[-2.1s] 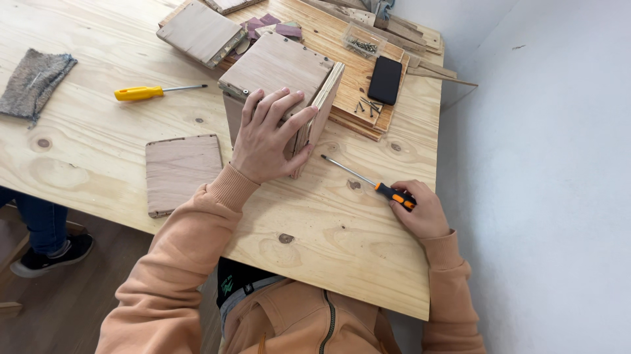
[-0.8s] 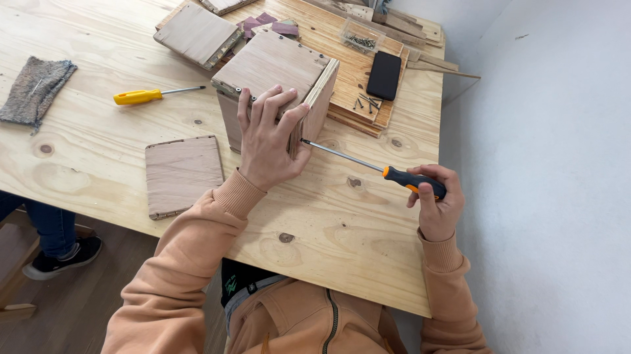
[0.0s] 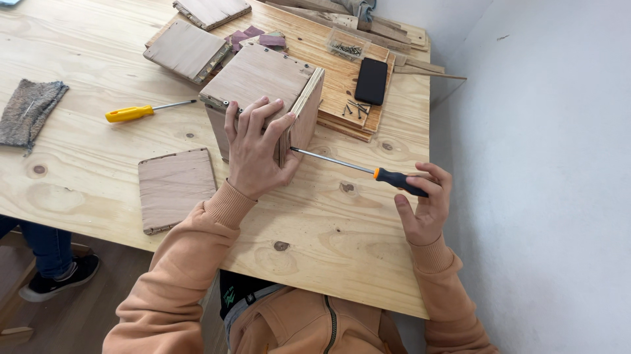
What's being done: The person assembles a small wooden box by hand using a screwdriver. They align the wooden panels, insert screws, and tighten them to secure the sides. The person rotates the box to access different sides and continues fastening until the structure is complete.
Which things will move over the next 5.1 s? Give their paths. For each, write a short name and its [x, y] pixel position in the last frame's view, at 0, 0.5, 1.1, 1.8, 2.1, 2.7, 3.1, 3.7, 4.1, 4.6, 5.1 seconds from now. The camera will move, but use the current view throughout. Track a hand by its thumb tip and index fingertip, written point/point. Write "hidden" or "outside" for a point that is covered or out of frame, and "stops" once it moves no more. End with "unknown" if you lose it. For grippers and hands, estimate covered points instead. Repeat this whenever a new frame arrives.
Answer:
black and orange screwdriver: [379, 174] [381, 173] [380, 175] [381, 178] [381, 178] [388, 182] [367, 197] [366, 200] [365, 202] [365, 202] [372, 191]
small dark screw: [293, 148] [294, 149] [294, 149] [295, 150] [294, 150] [293, 150] [293, 149] [292, 147] [348, 111] [350, 105] [350, 105]
right hand: [399, 192]/[411, 179] [406, 189]/[423, 172] [409, 189]/[416, 171] [402, 193]/[426, 183] [403, 194]/[422, 183] [416, 188]/[423, 179] [379, 210]/[387, 203] [292, 149]/[298, 149] [350, 119]/[353, 120] [358, 169]/[361, 149] [388, 200]/[393, 191]

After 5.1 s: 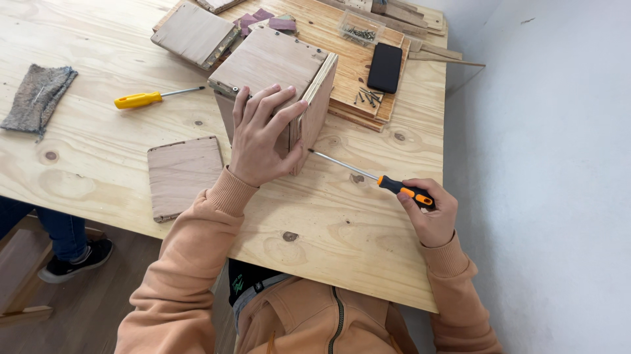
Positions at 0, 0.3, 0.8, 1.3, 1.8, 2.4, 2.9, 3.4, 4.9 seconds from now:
black and orange screwdriver: [384, 182] [381, 182] [380, 181] [379, 179] [378, 183] stops
left hand: [301, 143]/[306, 104] [301, 144]/[307, 105] [300, 144]/[308, 106] [308, 139]/[306, 104] [308, 140]/[304, 102] [307, 134]/[309, 93] [304, 125]/[309, 93] stops
right hand: [399, 191]/[405, 182] [399, 192]/[404, 183] [402, 192]/[415, 180] [411, 187]/[413, 175] [411, 192]/[404, 185] [412, 197]/[404, 190] [394, 188]/[393, 182] [391, 196]/[388, 204] [387, 197]/[394, 190]

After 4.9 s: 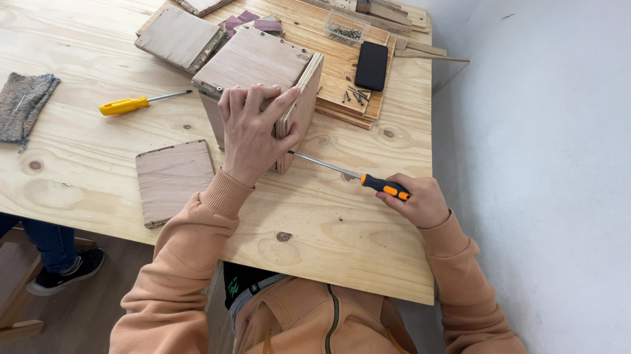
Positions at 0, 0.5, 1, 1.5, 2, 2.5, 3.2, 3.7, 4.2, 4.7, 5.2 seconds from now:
black and orange screwdriver: [366, 180] [358, 191] [360, 187] [363, 181] [361, 188] [360, 190] [366, 179] stops
left hand: [294, 125]/[297, 91] [293, 126]/[297, 92] [293, 124]/[296, 92] [295, 124]/[296, 91] [300, 132]/[244, 82] [298, 133]/[249, 91] [298, 135]/[249, 91] [299, 131]/[250, 91] [294, 131]/[250, 92] [304, 127]/[257, 83] [297, 123]/[293, 93]
right hand: [380, 193]/[387, 185] [364, 193]/[354, 204] [360, 200]/[356, 184] [373, 182]/[354, 191] [369, 190]/[353, 200] [368, 191]/[351, 203] [371, 186]/[364, 179] [388, 181]/[376, 182] [371, 194]/[370, 176] [392, 185]/[375, 181] [388, 190]/[375, 180]

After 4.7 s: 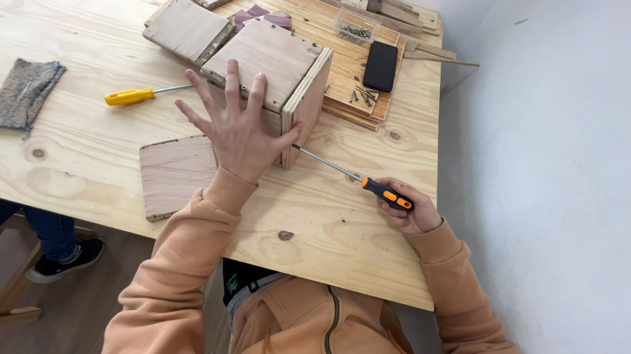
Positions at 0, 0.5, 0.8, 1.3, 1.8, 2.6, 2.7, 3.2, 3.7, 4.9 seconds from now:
black and orange screwdriver: [368, 183] [368, 182] [364, 187] [364, 188] [360, 193] [363, 188] [365, 186] [363, 187] [365, 185] [366, 182]
left hand: [309, 125]/[263, 78] [301, 120]/[298, 90] [300, 119]/[297, 90] stops
right hand: [394, 186]/[378, 182] [390, 191]/[377, 181] [385, 198]/[378, 186] [378, 192]/[363, 187] [370, 194]/[357, 206] [372, 190]/[358, 194] [374, 190]/[360, 189] [384, 180]/[366, 182] [390, 187]/[368, 196] [371, 197]/[365, 174]

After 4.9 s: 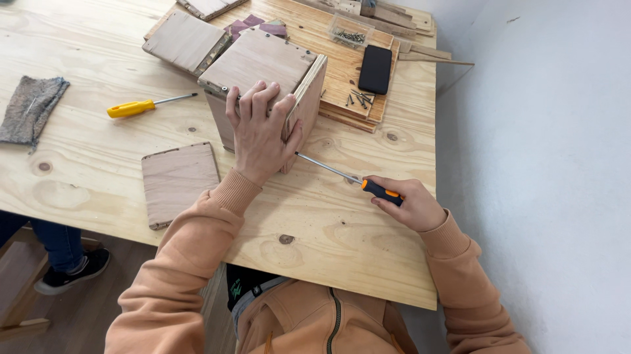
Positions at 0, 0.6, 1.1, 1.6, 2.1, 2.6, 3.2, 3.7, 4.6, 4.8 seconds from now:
right hand: [372, 199]/[365, 176] [372, 200]/[361, 184] [391, 185]/[376, 175] [384, 197]/[370, 176] [375, 194]/[368, 181] [389, 188]/[369, 182] [388, 185]/[368, 192] [375, 190]/[372, 192] [371, 194]/[371, 183] [373, 189]/[374, 175]

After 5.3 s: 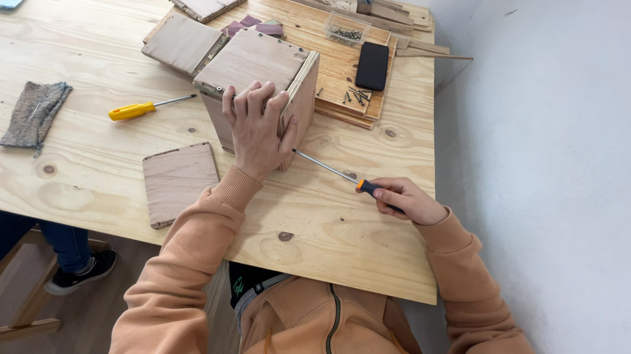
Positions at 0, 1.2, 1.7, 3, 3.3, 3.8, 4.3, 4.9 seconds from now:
left hand: [295, 118]/[285, 96] [298, 123]/[263, 85] [294, 123]/[261, 87] [293, 129]/[263, 92] [292, 120]/[294, 98] stops
right hand: [375, 190]/[359, 186] [393, 193]/[373, 179] [389, 185]/[372, 181] [400, 180]/[375, 173] [396, 175]/[366, 191] [382, 199]/[372, 180] [396, 176]/[385, 168] [374, 191]/[372, 172]

